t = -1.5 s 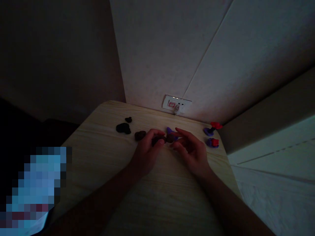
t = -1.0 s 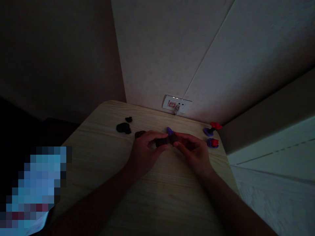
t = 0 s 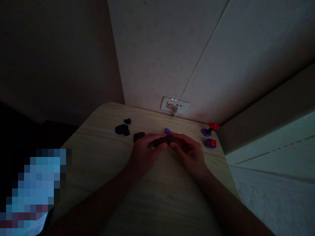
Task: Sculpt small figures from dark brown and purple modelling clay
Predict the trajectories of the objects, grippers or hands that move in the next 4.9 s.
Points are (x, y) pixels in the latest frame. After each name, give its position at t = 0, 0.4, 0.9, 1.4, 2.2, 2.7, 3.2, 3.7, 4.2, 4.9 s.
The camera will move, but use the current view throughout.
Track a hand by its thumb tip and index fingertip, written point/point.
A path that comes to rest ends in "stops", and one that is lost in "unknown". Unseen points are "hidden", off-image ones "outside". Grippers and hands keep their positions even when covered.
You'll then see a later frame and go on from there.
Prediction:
left hand: (166, 144)/(167, 135) (166, 139)/(167, 136) (167, 144)/(170, 140) (169, 145)/(168, 141) (166, 142)/(162, 137) (167, 142)/(166, 140) (166, 143)/(165, 143) (165, 140)/(167, 137) (165, 140)/(165, 132) (170, 145)/(164, 132)
right hand: (171, 145)/(170, 135) (172, 144)/(171, 132) (174, 141)/(171, 133) (172, 143)/(170, 137) (162, 153)/(165, 141) (163, 156)/(167, 146) (162, 156)/(168, 152) (165, 149)/(167, 141) (175, 142)/(174, 131) (163, 157)/(169, 133)

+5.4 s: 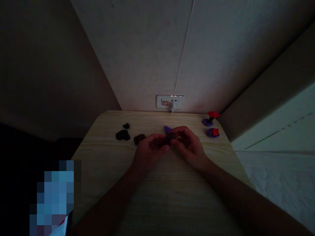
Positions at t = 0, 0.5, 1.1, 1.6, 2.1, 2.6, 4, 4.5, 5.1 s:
dark brown clay roll: (166, 140) (166, 140) (157, 136) (156, 138) (165, 143) (166, 141) stops
left hand: (171, 147)/(166, 139) (169, 146)/(164, 137) (164, 141)/(159, 130) (159, 138)/(159, 135) (170, 147)/(168, 141) (170, 143)/(167, 136) (167, 143)/(165, 136) (163, 143)/(164, 137) (164, 139)/(164, 133)
right hand: (172, 140)/(172, 134) (173, 138)/(170, 133) (169, 145)/(166, 137) (170, 141)/(168, 134) (165, 150)/(164, 139) (172, 140)/(169, 135) (168, 145)/(168, 138) (168, 146)/(167, 137) (170, 146)/(169, 130)

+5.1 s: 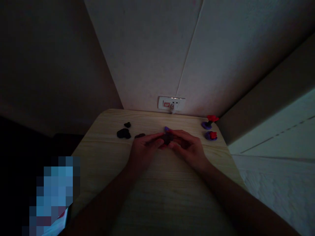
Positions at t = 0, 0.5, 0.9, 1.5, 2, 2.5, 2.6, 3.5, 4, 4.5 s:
left hand: (164, 139)/(165, 133) (167, 144)/(165, 138) (165, 142)/(164, 137) (167, 143)/(164, 136) (165, 142)/(164, 137) (162, 142)/(161, 136) (162, 141)/(160, 136) (160, 138)/(157, 132) (165, 144)/(165, 138) (166, 145)/(164, 135)
right hand: (170, 146)/(170, 131) (170, 144)/(170, 138) (171, 142)/(169, 133) (168, 149)/(170, 138) (168, 149)/(167, 139) (169, 144)/(169, 136) (169, 144)/(170, 136) (171, 141)/(171, 135) (166, 148)/(165, 139) (171, 140)/(168, 138)

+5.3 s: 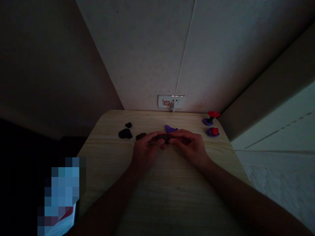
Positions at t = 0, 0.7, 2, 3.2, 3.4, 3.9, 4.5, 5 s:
dark brown clay roll: (166, 138) (159, 147) (163, 157) stops
large black clay lump: (125, 134) (125, 134) (123, 134) (121, 125) hidden hidden hidden (161, 139)
small black clay piece: (128, 125) (128, 125) (128, 125) (128, 125) (133, 130) hidden hidden hidden
left hand: (164, 139)/(164, 134) (135, 129)/(140, 132) (125, 140)/(124, 132) (128, 126)/(126, 121) (135, 131)/(132, 128) (136, 129)/(134, 132) (157, 119)/(161, 132) (160, 126)/(164, 134)
right hand: (169, 142)/(169, 135) (165, 149)/(168, 144) (176, 158)/(174, 154) (181, 162)/(177, 158) (181, 161)/(178, 158) (172, 160)/(170, 154) (161, 142)/(158, 131) (161, 144)/(159, 138)

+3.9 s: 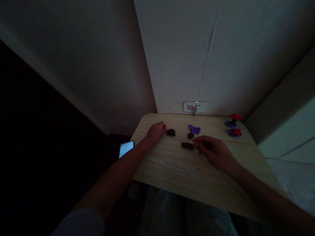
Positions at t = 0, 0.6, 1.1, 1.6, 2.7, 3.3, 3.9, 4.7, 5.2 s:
left hand: (166, 125)/(165, 127) (183, 117)/(186, 127) (186, 121)/(188, 127) (182, 121)/(184, 125) (181, 122)/(185, 125) (180, 124)/(185, 126) (183, 124)/(184, 126) (191, 122)/(187, 127) (187, 120)/(181, 128)
right hand: (194, 143)/(193, 142) (186, 132)/(184, 124) (186, 133)/(184, 129) (187, 131)/(187, 129) (185, 132)/(186, 130) (186, 131)/(185, 130) (195, 129)/(194, 128) (190, 130)/(191, 131) (190, 126)/(191, 126)

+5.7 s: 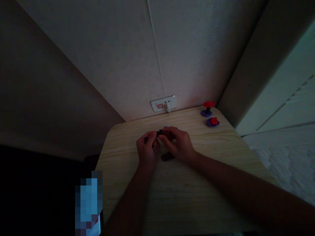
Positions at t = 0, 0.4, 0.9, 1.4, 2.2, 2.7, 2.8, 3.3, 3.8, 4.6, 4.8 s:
left hand: (157, 131)/(156, 139) (161, 133)/(158, 132) (164, 134)/(164, 135) (159, 131)/(160, 137) (161, 133)/(160, 139) (164, 131)/(162, 136) (164, 132)/(163, 137) (158, 131)/(159, 135) (161, 132)/(161, 131) (159, 133)/(161, 133) (158, 134)/(160, 134)
right hand: (160, 137)/(161, 132) (163, 135)/(163, 133) (166, 135)/(166, 137) (163, 135)/(164, 136) (162, 137)/(162, 140) (166, 131)/(166, 133) (166, 131)/(166, 133) (161, 137)/(156, 129) (163, 135)/(161, 131) (162, 134)/(161, 133) (162, 135)/(161, 135)

